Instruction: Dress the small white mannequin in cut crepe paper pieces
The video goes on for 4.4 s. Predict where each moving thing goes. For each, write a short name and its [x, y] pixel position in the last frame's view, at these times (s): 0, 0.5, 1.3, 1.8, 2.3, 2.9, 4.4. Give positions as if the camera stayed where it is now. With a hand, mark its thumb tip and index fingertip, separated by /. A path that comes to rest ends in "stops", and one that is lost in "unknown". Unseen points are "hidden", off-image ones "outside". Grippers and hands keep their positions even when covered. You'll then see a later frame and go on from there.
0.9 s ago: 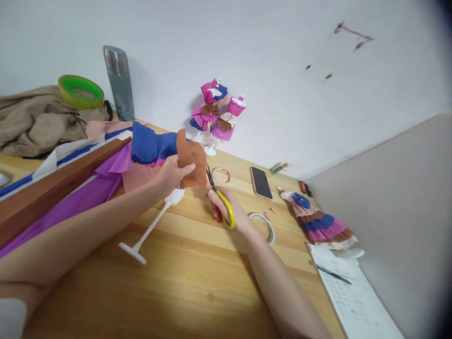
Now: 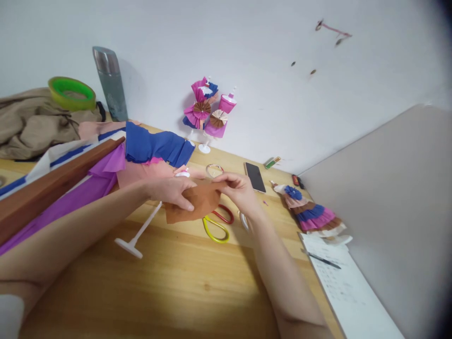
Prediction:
brown crepe paper strip: [197, 201] [206, 181] [210, 179] [202, 179] [199, 176] [200, 173] [214, 174]
left hand: [193, 211]/[197, 208] [195, 170]/[195, 164] [192, 162]/[195, 157] [188, 159]/[190, 163] [186, 161]/[185, 160] [187, 157]/[185, 159] [187, 178]/[177, 180]
right hand: [214, 185]/[213, 182] [227, 173]/[226, 173] [240, 176]/[238, 172] [226, 172]/[228, 165] [222, 174]/[222, 178] [227, 171]/[229, 175] [237, 167]/[240, 168]

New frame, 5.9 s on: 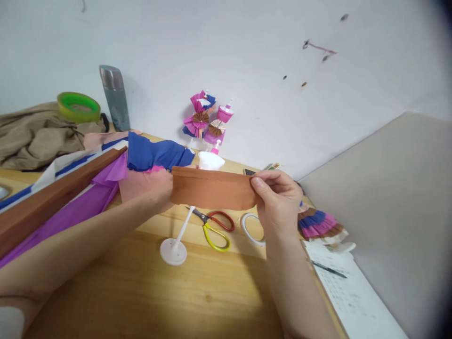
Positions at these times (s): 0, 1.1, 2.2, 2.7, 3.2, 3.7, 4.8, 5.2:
brown crepe paper strip: [213, 189] [241, 176] [203, 196] [206, 181] [209, 186] [210, 185] [211, 189] [214, 191]
small white mannequin on a stand: [192, 209] [186, 186] hidden [201, 206] [200, 204] [205, 203] hidden [204, 207]
right hand: [251, 179]/[257, 178] [276, 172]/[277, 174] [247, 184]/[251, 186] [252, 181]/[253, 182] [253, 177]/[253, 180] [257, 179]/[259, 181] [256, 178]/[258, 180] [254, 180]/[259, 177]

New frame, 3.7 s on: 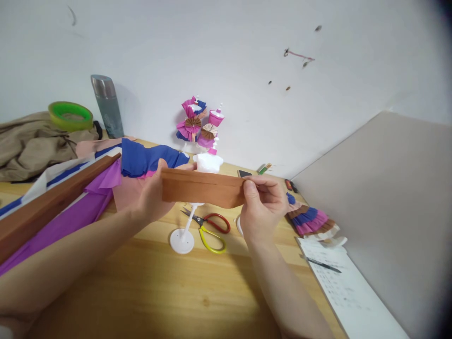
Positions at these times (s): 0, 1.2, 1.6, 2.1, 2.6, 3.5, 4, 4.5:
small white mannequin on a stand: [195, 206] hidden [192, 209] [189, 212] [193, 216] [195, 219] [194, 223] hidden
right hand: [246, 180]/[248, 182] [246, 179]/[248, 181] [244, 182]/[249, 179] [234, 187]/[229, 189] [228, 182]/[223, 186] [230, 179]/[221, 185] [227, 181]/[219, 186] [219, 179]/[218, 184]

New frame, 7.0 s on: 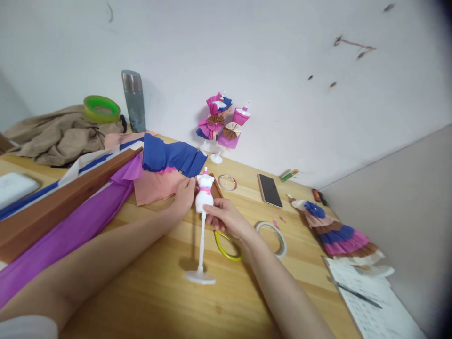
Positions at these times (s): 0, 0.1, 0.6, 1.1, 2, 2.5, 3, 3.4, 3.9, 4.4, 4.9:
brown crepe paper strip: [216, 189] [216, 189] [216, 189] [216, 189] [216, 189] [216, 189] [216, 189] [216, 189] [216, 189] [212, 201] [223, 195]
small white mannequin on a stand: [203, 216] [206, 213] [208, 210] [209, 209] [197, 219] [202, 252] [207, 245] [204, 252] [188, 243] [190, 242] [192, 235]
peach crepe paper piece: [157, 186] [157, 186] [157, 186] [154, 186] [145, 191] [151, 193] stops
left hand: [196, 181]/[196, 189] [194, 177]/[197, 187] [196, 180]/[203, 177] [192, 174]/[195, 170] [181, 177]/[184, 184] [182, 190]/[183, 185] unknown
right hand: [200, 206]/[205, 212] [203, 204]/[208, 210] [206, 201]/[210, 208] [207, 199]/[211, 207] [198, 209]/[199, 216] [202, 240]/[205, 245] [209, 233]/[208, 239] [212, 242]/[205, 247] [235, 209]/[231, 205] [221, 203]/[226, 208] [234, 201]/[236, 195]

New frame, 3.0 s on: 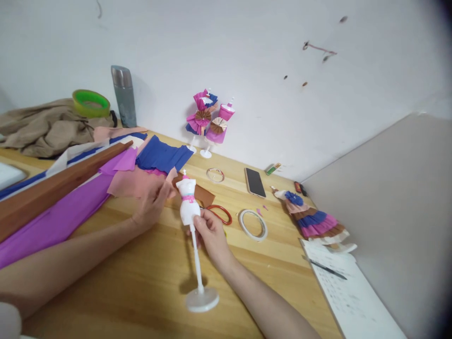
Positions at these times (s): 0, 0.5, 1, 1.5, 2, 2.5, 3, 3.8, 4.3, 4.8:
brown crepe paper strip: [201, 193] [201, 193] [201, 193] [200, 195] [209, 189] [214, 199] [200, 203] [202, 217] [207, 224] [202, 244]
small white mannequin on a stand: [192, 227] [188, 232] [174, 226] [176, 226] [179, 220] [181, 218] [183, 228] [192, 237] [193, 244] [190, 246]
right hand: [193, 215]/[194, 224] [195, 222]/[191, 230] [219, 196]/[216, 193] [208, 194]/[213, 198] [219, 190]/[221, 185] [245, 197]/[240, 184] [225, 203]/[218, 193] [210, 202]/[217, 213] [212, 199]/[221, 205] [203, 214]/[214, 216]

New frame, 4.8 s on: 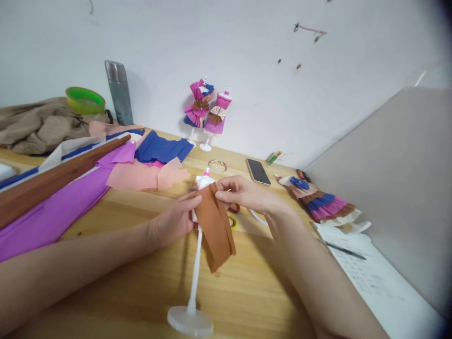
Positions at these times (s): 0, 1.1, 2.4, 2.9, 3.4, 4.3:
brown crepe paper strip: [214, 224] [228, 212] [219, 205] [212, 210] [210, 209] [214, 219]
small white mannequin on a stand: [199, 232] [212, 248] [211, 250] [210, 253] [206, 252] [205, 262]
left hand: [208, 194]/[219, 192] [219, 219]/[222, 206] [224, 218]/[227, 212] [229, 235]/[223, 224] [214, 203]/[218, 222] [215, 221]/[217, 222]
right hand: [211, 196]/[222, 200] [218, 190]/[220, 189] [219, 186]/[226, 189] [211, 188]/[218, 194] [210, 190]/[216, 194] [215, 198]/[211, 189]

